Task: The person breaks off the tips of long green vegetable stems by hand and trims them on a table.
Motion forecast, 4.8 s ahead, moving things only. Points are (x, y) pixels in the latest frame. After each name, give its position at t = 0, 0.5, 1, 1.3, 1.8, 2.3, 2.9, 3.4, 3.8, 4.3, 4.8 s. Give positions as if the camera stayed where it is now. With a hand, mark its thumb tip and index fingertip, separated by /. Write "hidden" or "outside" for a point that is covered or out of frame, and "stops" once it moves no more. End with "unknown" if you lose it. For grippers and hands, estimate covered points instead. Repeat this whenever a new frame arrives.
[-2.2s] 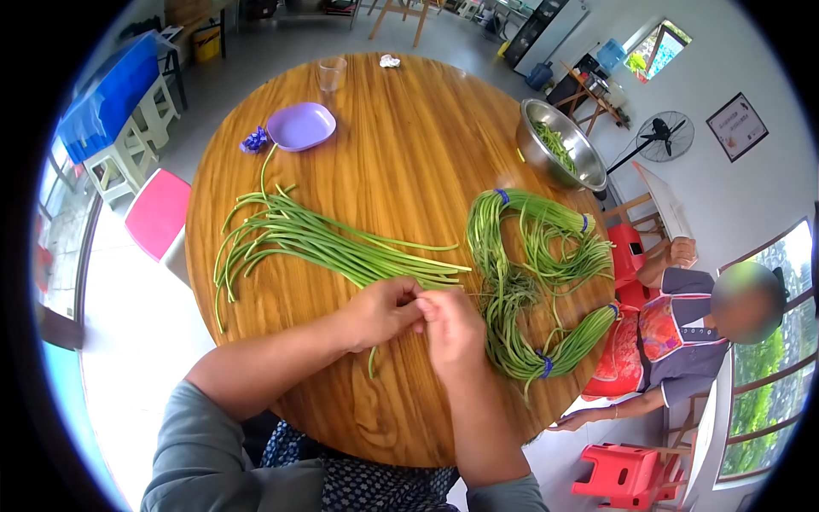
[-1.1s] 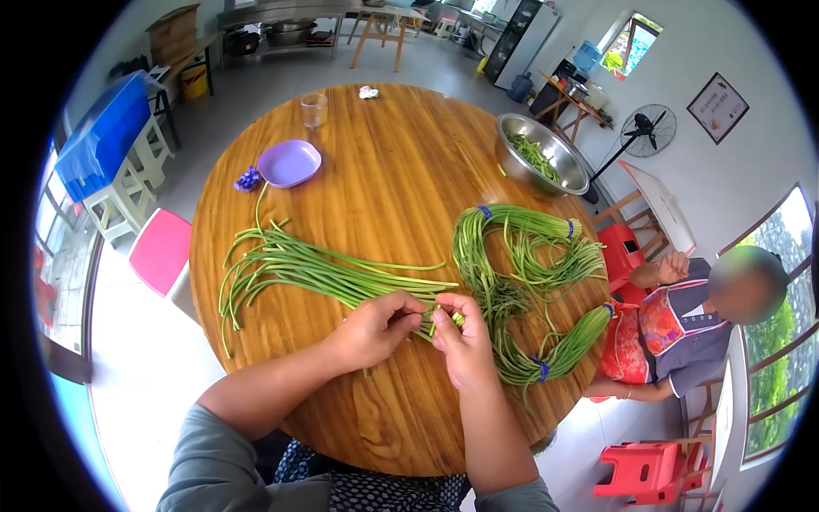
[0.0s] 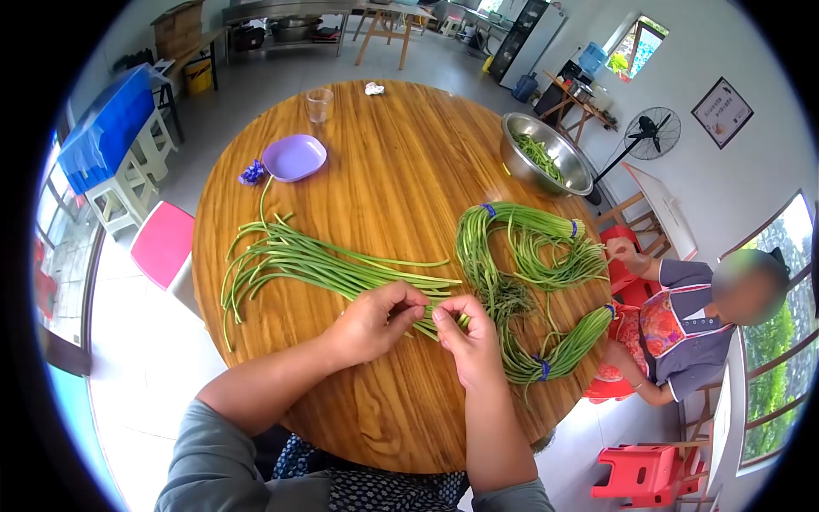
long green garlic stem: (402, 311) (386, 330) (402, 317) (400, 309) (385, 322) (341, 246) (365, 263) (393, 276) (413, 310) (418, 323) (402, 316)
handful of short green stem pieces: (461, 323) (445, 333) (468, 325) (453, 330) (449, 333) (484, 349) (655, 419) (597, 393) (521, 354) (453, 322) hidden
left hand: (420, 315)/(419, 306) (416, 296)/(419, 284) (416, 323)/(419, 320) (416, 308)/(414, 311) (410, 292)/(417, 297) (336, 226)/(333, 222) (360, 236)/(365, 241) (394, 266)/(402, 270) (421, 315)/(424, 310) (423, 331)/(424, 327) (418, 322)/(412, 318)
right hand: (438, 314)/(441, 313) (425, 323)/(429, 320) (447, 309)/(452, 308) (433, 317)/(438, 315) (429, 319)/(434, 319) (460, 355)/(464, 344) (652, 404)/(647, 401) (616, 421)/(615, 416) (534, 328)/(515, 324) (461, 297)/(455, 301) (419, 316)/(422, 316)

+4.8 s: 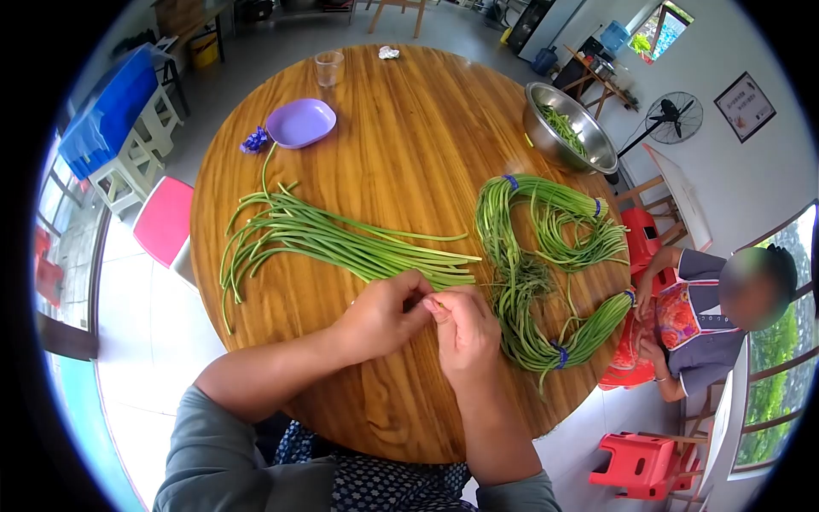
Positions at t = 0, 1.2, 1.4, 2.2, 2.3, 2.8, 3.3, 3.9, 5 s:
long green garlic stem: (416, 298) (409, 283) (405, 299) (424, 290) (422, 288) (363, 233) (373, 237) (384, 252) (386, 256)
handful of short green stem pieces: hidden (466, 319) (465, 312) (462, 314) (463, 313) (485, 330) (678, 406) hidden (495, 369)
short green stem piece: hidden hidden (413, 375) (413, 375) (413, 375) (413, 375) (413, 375) (413, 375) (493, 354)
left hand: (434, 305)/(426, 300) (412, 262)/(421, 273) (422, 274)/(429, 290) (426, 271)/(438, 283) (422, 268)/(437, 279) (356, 203)/(363, 209) (372, 208)/(377, 219) (388, 220)/(390, 235) (398, 233)/(398, 243)
right hand: (435, 299)/(439, 299) (468, 293)/(459, 287) (475, 290)/(461, 284) (438, 311)/(444, 312) (438, 311)/(444, 312) (463, 331)/(467, 322) (671, 390)/(668, 389) (646, 402)/(649, 406) (493, 357)/(483, 340)

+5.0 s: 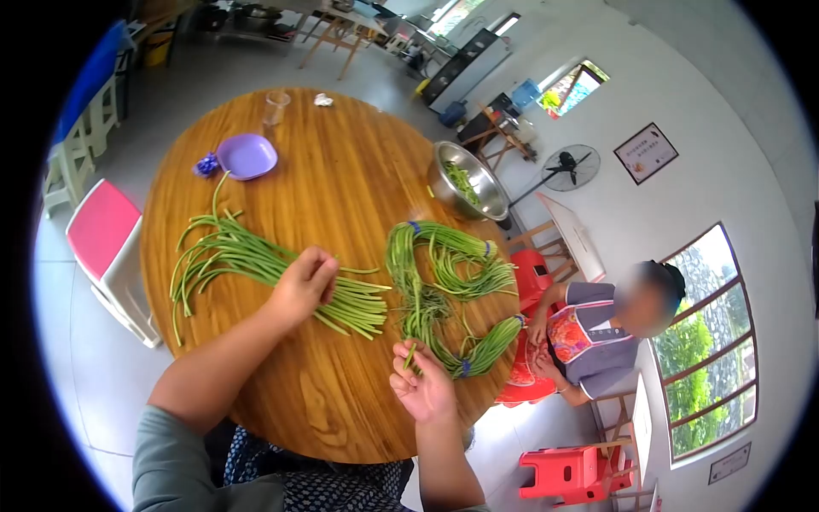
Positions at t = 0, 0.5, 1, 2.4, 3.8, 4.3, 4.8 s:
long green garlic stem: (322, 279) (324, 280) (324, 276) (363, 317) (359, 312) (350, 311) (365, 321)
handful of short green stem pieces: (415, 366) (410, 356) (450, 292) hidden hidden hidden hidden
left hand: (334, 261)/(332, 269) (333, 262)/(332, 270) (333, 261)/(332, 271) (363, 324)/(360, 319) (363, 316)/(362, 311) (361, 320)/(362, 316) (365, 330)/(366, 324)
right hand: (411, 357)/(402, 344) (437, 335)/(418, 329) (461, 275)/(455, 268) (381, 308)/(380, 315) (370, 317)/(371, 316) (440, 300)/(440, 293) (377, 326)/(381, 322)

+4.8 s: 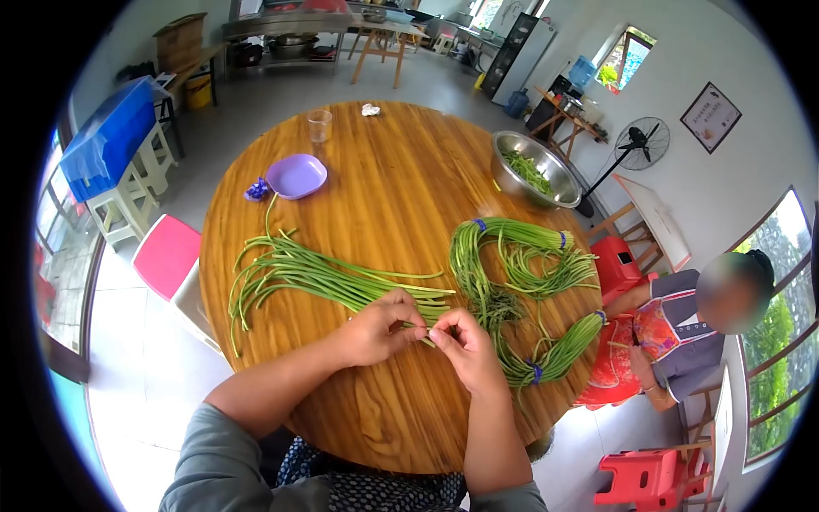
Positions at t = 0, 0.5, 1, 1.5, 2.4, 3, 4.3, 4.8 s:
long green garlic stem: (420, 329) (411, 306) (437, 351) (474, 363) hidden hidden hidden hidden
long green garlic stem: hidden hidden hidden hidden (331, 277) (362, 292) (344, 292) (342, 295)
left hand: (419, 338)/(420, 333) (406, 317)/(422, 294) (425, 360)/(439, 296) (406, 317)/(405, 263) (389, 299)/(394, 284) (402, 315)/(408, 309) (413, 317)/(414, 307) (416, 322)/(419, 315)
right hand: (432, 334)/(437, 330) (612, 400)/(614, 401) (462, 362)/(463, 352) (489, 336)/(480, 341) (461, 304)/(458, 292) (447, 318)/(445, 315) (431, 326)/(433, 322) (473, 310)/(474, 311)

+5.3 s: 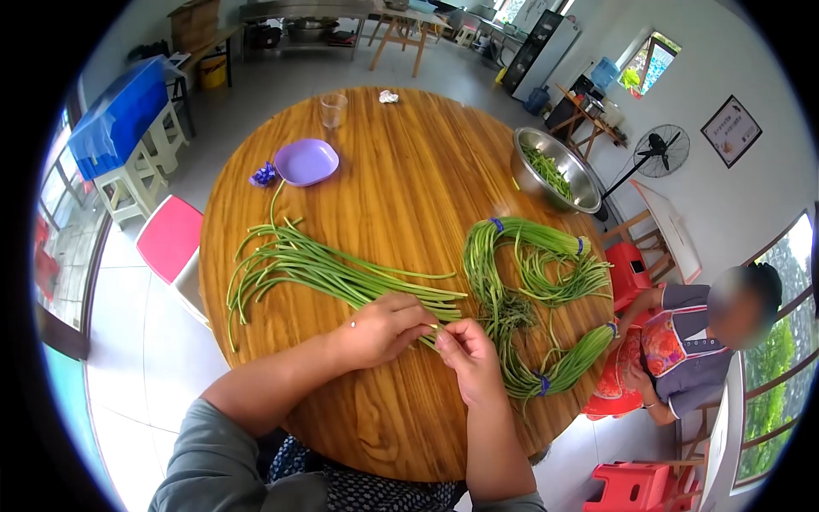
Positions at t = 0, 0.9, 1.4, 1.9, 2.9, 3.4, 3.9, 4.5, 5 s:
long green garlic stem: (348, 293) (326, 282) (345, 293) (351, 300) (349, 296) (350, 295) (349, 294) (351, 299) (336, 288)
left hand: (426, 332)/(428, 323) (397, 278)/(402, 271) (413, 314)/(424, 306) (420, 329)/(427, 317) (421, 335)/(421, 325) (418, 325)/(418, 319) (421, 328)/(425, 319) (418, 341)/(423, 331) (407, 307)/(415, 289)
right hand: (442, 335)/(441, 332) (541, 373)/(546, 363) (614, 451)/(616, 445) (619, 433)/(618, 428) (427, 329)/(429, 326) (442, 326)/(442, 327) (451, 331)/(446, 324) (442, 336)/(443, 334) (547, 361)/(549, 359)

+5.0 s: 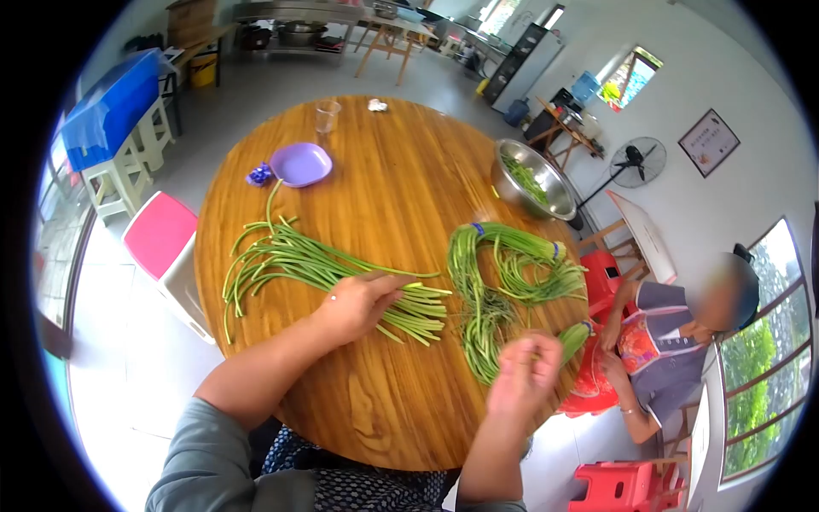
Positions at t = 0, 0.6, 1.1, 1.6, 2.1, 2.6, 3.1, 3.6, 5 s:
long green garlic stem: (333, 282) (358, 300) (350, 292) (349, 286) (355, 289) (348, 287) (356, 291) (361, 303) (375, 307)
left hand: (400, 299)/(407, 283) (412, 320)/(427, 300) (412, 321)/(407, 316) (411, 308)/(411, 303) (410, 325)/(412, 313) (407, 309)/(406, 300) (407, 321)/(415, 301) (413, 323)/(412, 313) (414, 318)/(415, 308)
right hand: (529, 344)/(531, 343) (586, 412)/(583, 412) (443, 302)/(435, 305) (442, 312)/(438, 312) (436, 311)/(437, 313) (405, 326)/(406, 324) (435, 310)/(434, 315) (421, 315)/(422, 316) (430, 316)/(431, 317)

